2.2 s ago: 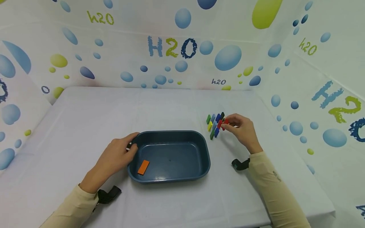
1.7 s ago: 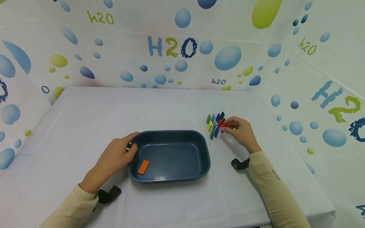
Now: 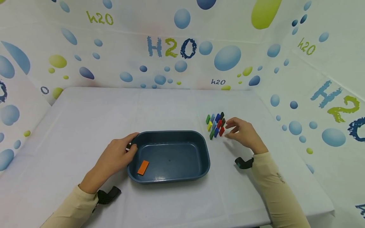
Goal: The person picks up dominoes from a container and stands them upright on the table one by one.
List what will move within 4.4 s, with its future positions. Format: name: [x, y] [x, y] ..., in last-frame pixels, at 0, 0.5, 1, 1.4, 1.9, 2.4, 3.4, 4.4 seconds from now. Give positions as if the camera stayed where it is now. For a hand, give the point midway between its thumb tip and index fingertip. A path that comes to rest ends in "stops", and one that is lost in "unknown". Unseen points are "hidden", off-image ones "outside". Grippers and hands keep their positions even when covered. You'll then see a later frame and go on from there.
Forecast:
right hand: [221, 130] [218, 123] [192, 124] [170, 128] [154, 138] [143, 148] [142, 158] [142, 167]

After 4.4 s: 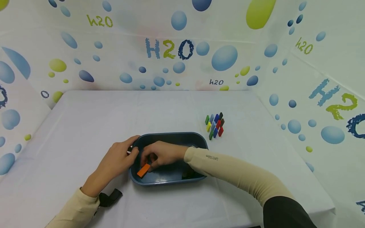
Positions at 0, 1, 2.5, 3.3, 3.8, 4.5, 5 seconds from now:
orange domino: [144, 170] [146, 166] [180, 127] [207, 116] [219, 115] [224, 118] [226, 121]
right hand: [141, 168] [142, 166] [174, 125] [202, 114] [213, 112] [219, 115] [221, 119]

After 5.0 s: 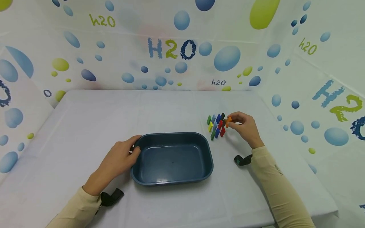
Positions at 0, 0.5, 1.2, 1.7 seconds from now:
right hand: [223, 120] [223, 123] [222, 126] [221, 127]

